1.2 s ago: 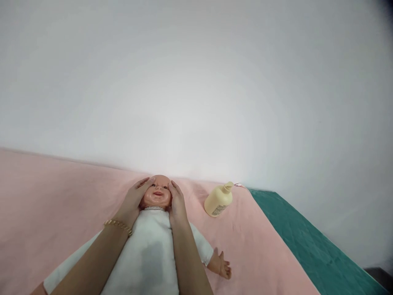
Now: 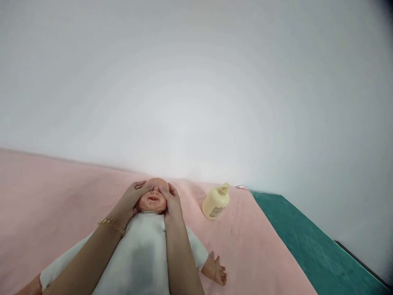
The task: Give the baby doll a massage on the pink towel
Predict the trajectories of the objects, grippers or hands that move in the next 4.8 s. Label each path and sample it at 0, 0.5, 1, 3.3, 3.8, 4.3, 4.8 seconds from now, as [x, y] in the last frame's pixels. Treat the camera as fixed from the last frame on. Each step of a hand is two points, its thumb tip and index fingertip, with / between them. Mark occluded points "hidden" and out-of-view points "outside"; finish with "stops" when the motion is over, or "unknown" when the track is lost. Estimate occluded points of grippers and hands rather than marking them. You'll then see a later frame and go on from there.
left hand: [156, 184]/[150, 183] [148, 181]/[150, 182] [154, 180]/[151, 179] [152, 176]/[151, 179] [153, 180]/[150, 179] [149, 179]/[151, 177] [155, 180]/[151, 179]

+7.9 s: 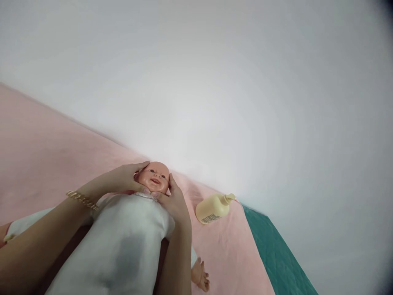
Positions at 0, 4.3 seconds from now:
baby doll in white outfit: [123, 246] [127, 239]

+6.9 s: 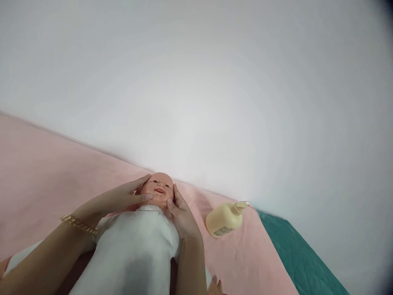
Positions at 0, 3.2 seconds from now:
baby doll in white outfit: [135, 261] [124, 269]
left hand: [154, 191]/[152, 175] [236, 198]/[235, 215]
right hand: [167, 196]/[173, 185] [247, 215]/[239, 198]

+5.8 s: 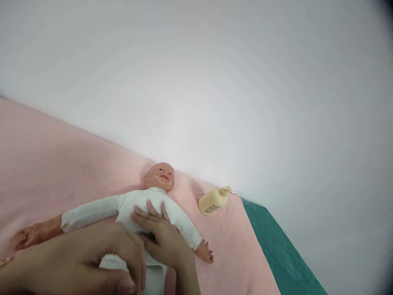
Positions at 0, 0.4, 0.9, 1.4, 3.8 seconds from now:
right hand: [133, 238]/[127, 214] [158, 218]/[158, 196] [148, 277]/[138, 225] [132, 265]/[133, 215] [155, 236]/[152, 214]

